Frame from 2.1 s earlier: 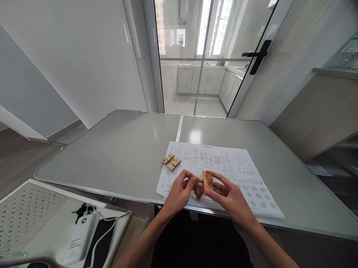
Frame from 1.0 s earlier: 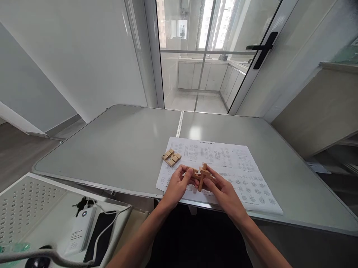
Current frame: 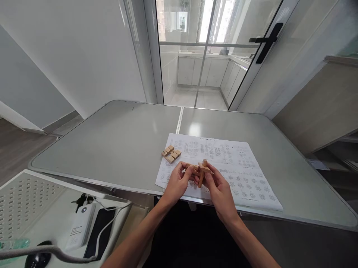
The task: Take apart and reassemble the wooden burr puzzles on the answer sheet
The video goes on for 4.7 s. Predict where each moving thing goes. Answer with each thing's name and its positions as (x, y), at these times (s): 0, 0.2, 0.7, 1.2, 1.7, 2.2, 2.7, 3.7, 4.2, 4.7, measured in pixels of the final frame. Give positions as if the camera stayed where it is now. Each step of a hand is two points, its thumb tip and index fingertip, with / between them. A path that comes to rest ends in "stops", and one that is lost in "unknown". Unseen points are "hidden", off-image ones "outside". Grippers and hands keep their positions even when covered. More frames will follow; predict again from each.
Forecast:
dark wooden cross burr puzzle: (201, 173) (200, 173) (201, 172) (201, 172) (201, 174) (200, 174) (202, 173) (204, 172) (232, 150) (244, 141)
left hand: (196, 166)/(194, 171) (196, 166)/(193, 172) (195, 164)/(192, 171) (196, 165)/(192, 171) (196, 166)/(192, 172) (197, 166)/(192, 173) (197, 167)/(192, 173) (196, 169)/(199, 161) (199, 171)/(200, 162) (201, 173)/(201, 169)
right hand: (206, 171)/(203, 161) (206, 170)/(204, 162) (207, 169)/(206, 164) (205, 171)/(202, 179) (205, 175)/(205, 184) (204, 177)/(204, 184) (208, 178)/(207, 160) (200, 184)/(205, 162) (227, 160)/(234, 145) (240, 142)/(246, 138)

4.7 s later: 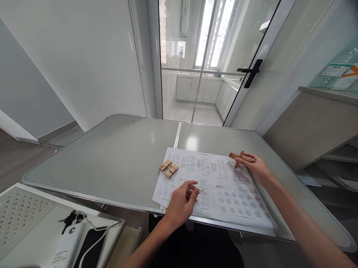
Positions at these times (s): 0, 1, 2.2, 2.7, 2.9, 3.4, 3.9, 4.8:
light wooden block burr puzzle: (169, 169) (170, 168) (200, 195) (198, 196) (196, 195) (194, 193) (194, 193) (182, 187)
left hand: (199, 189)/(200, 185) (176, 174)/(167, 160) (206, 209)/(204, 183) (195, 211)/(194, 187) (192, 208)/(191, 184) (189, 198)/(184, 182) (196, 199)/(195, 192) (175, 186)/(178, 180)
right hand: (235, 158)/(242, 155) (230, 193)/(227, 192) (229, 193)/(227, 192) (211, 206)/(207, 190) (209, 207)/(203, 185) (205, 201)/(202, 179) (199, 204)/(188, 181) (190, 198)/(189, 193)

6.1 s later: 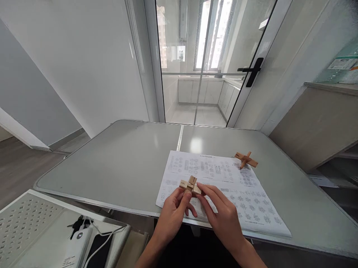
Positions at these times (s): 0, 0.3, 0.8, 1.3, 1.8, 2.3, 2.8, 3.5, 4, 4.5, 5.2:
light wooden block burr puzzle: (190, 186) (189, 187) (191, 188) (190, 191) (193, 191) (194, 193) (198, 194) (195, 193) (191, 194) (192, 195) (190, 198)
left hand: (191, 192)/(196, 188) (192, 191)/(197, 191) (195, 191)/(199, 194) (191, 190)/(195, 194) (195, 195)/(198, 196) (194, 195)/(196, 199) (190, 186)/(191, 187) (187, 187)/(189, 184) (195, 203)/(193, 180) (195, 204)/(196, 184) (197, 214)/(196, 188)
right hand: (203, 197)/(196, 185) (201, 201)/(193, 191) (203, 205)/(194, 198) (199, 206)/(196, 193) (201, 203)/(199, 199) (206, 213)/(207, 194) (208, 208)/(205, 192) (208, 199)/(203, 194) (199, 196)/(200, 194) (199, 199)/(198, 197) (203, 199)/(196, 193)

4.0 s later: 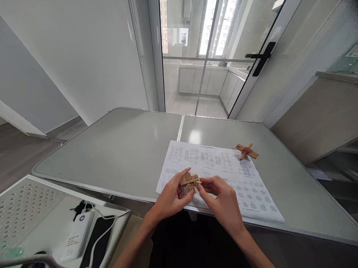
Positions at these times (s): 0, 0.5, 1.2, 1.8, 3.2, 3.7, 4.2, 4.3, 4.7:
light wooden block burr puzzle: (190, 182) (191, 184) (189, 187) (189, 190) (260, 166) stops
left hand: (194, 191)/(192, 169) (193, 192)/(195, 173) (195, 201)/(195, 177) (193, 201)/(195, 180) (193, 187)/(195, 182) (191, 184)/(192, 183) stops
right hand: (198, 184)/(198, 183) (198, 187)/(197, 185) (202, 187)/(195, 181) (199, 182)/(200, 194) (239, 179)/(237, 185) stops

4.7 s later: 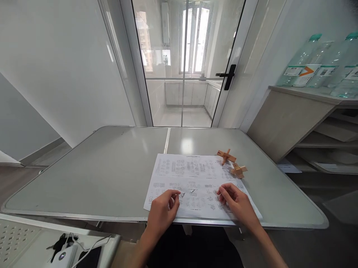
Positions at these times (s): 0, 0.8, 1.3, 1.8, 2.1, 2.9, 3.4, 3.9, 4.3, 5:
dark wooden cross burr puzzle: (226, 157) (226, 157) (226, 157) (226, 157) (226, 157) (226, 157) (226, 157) (226, 157) (222, 155) (198, 194)
left hand: (178, 197)/(180, 196) (177, 198)/(180, 196) (177, 199)/(180, 197) (177, 198)/(180, 197) (178, 197)/(180, 196) (178, 198)/(181, 196) (178, 199)/(181, 196) (177, 198)/(180, 197) (177, 198)/(179, 197) (203, 218)/(196, 178)
right hand: (220, 188)/(220, 194) (220, 188)/(220, 194) (220, 188)/(219, 193) (220, 187)/(220, 193) (220, 186)/(220, 192) (221, 186)/(221, 192) (221, 187)/(221, 192) (223, 165)/(230, 161) (218, 154)/(220, 155) (204, 193)/(212, 199)

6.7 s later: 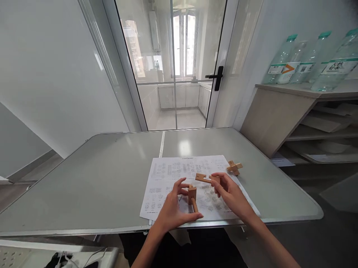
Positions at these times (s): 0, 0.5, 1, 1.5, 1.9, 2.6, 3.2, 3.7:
dark wooden cross burr puzzle: (192, 198) (185, 194) (195, 197) (192, 193) (190, 185) (184, 194) (196, 193) (208, 192)
dark notched wooden puzzle slat: (205, 179) (203, 185) (205, 185) (205, 185) (205, 185) (205, 185) (205, 185) (210, 189)
dark slotted wooden puzzle slat: hidden hidden hidden hidden (193, 181) (206, 178) (209, 182) (213, 186)
left hand: (202, 218)/(187, 179) (179, 189)/(182, 182) (190, 191)/(192, 187) (185, 188)/(188, 186) (186, 186)/(189, 179) (185, 187)/(191, 191) (199, 186)/(191, 192) (219, 202)/(209, 178)
right hand: (212, 179)/(211, 177) (210, 189)/(209, 182) (196, 206)/(190, 190) (195, 199)/(186, 186) (195, 190)/(189, 184) (207, 183)/(207, 170) (213, 182)/(211, 183) (220, 186)/(216, 186)

